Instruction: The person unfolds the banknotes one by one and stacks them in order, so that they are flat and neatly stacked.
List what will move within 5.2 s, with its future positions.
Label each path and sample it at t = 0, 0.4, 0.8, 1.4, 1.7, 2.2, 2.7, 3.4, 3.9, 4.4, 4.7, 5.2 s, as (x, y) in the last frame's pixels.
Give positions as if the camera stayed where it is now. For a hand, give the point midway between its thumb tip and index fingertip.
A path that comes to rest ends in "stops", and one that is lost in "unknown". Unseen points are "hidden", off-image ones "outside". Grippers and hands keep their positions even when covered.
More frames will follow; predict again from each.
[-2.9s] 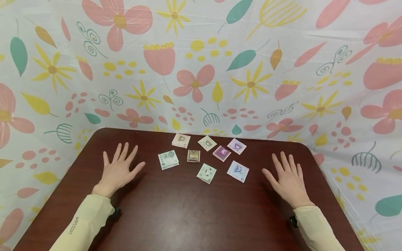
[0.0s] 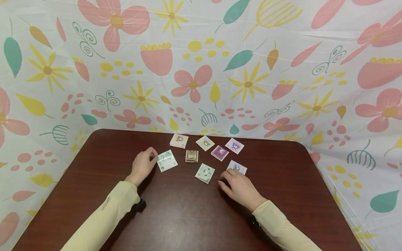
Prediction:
green 50 banknote: (166, 161) (167, 164) (175, 173) (192, 195) (194, 199) (202, 184) (201, 180) (200, 182) (200, 185) (202, 193) (202, 187) (203, 191)
left hand: (164, 157) (165, 158) (174, 166) (196, 183) (199, 187) (198, 180) (197, 176) (197, 174) (199, 177) (200, 182) (192, 180) (191, 182)
right hand: (226, 181) (225, 180) (219, 181) (208, 185) (208, 192) (217, 181) (218, 183) (216, 187) (219, 181) (217, 181) (225, 184) (230, 189)

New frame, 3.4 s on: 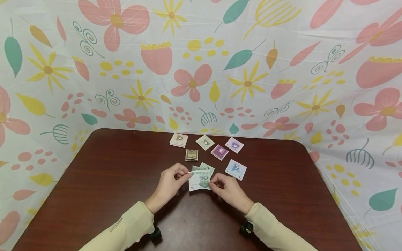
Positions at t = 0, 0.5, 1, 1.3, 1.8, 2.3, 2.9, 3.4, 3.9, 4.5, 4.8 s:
green 50 banknote: (200, 181) (200, 183) (202, 191) (202, 186) (203, 190) (202, 195) stops
left hand: (196, 173) (199, 176) (200, 180) (192, 178) (191, 181) (190, 189) (191, 189) (190, 176) (184, 144) (183, 137) (184, 137)
right hand: (216, 186) (219, 179) (216, 180) (224, 183) (229, 187) (226, 195) stops

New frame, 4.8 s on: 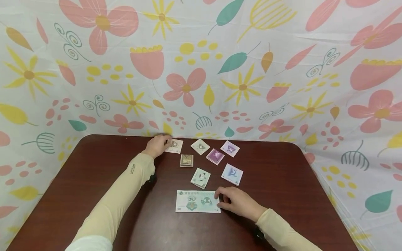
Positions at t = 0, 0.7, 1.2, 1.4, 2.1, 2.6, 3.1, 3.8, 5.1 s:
pale pink 20 banknote: (175, 146) (171, 147) (170, 147) (170, 145) (172, 147) (181, 154) (191, 167) (201, 184) (202, 188)
left hand: (178, 141) (171, 145) (168, 145) (167, 144) (171, 150) (179, 159) (188, 172) (198, 188) (199, 181)

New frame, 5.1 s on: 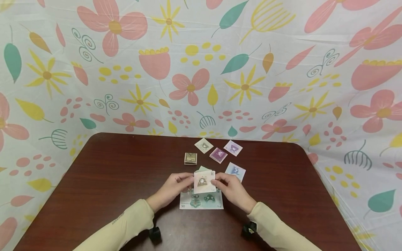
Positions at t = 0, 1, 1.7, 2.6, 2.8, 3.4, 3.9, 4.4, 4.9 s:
pale pink 20 banknote: (205, 182) (205, 184) (206, 179) (205, 174) (205, 174) (202, 179) (201, 198) stops
left hand: (202, 178) (203, 174) (199, 174) (192, 175) (192, 176) (190, 180) (190, 199) stops
right hand: (218, 182) (217, 184) (223, 176) (230, 173) (230, 173) (228, 180) (226, 198) stops

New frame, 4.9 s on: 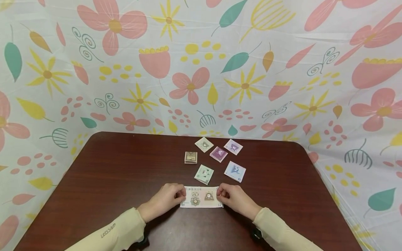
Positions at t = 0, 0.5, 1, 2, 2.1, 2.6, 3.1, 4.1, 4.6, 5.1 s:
right hand: (225, 197) (224, 197) (224, 197) (229, 191) (234, 184) (250, 169) (250, 171) (251, 171) (250, 169) (249, 166)

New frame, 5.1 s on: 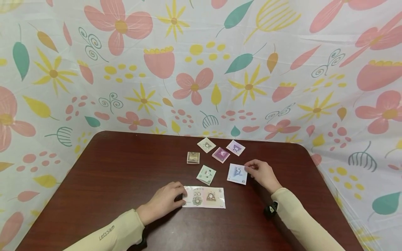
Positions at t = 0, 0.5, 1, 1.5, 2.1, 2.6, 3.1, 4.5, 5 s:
blue 10 banknote: (237, 174) (234, 176) (223, 184) (212, 195) (208, 199) (207, 197) (201, 179) (205, 178) (205, 180)
left hand: (192, 199) (192, 197) (197, 193) (205, 188) (206, 193) (205, 193) (199, 182) (203, 182) (201, 168)
right hand: (252, 167) (246, 167) (233, 172) (219, 181) (213, 184) (213, 182) (220, 175) (219, 178) (219, 179)

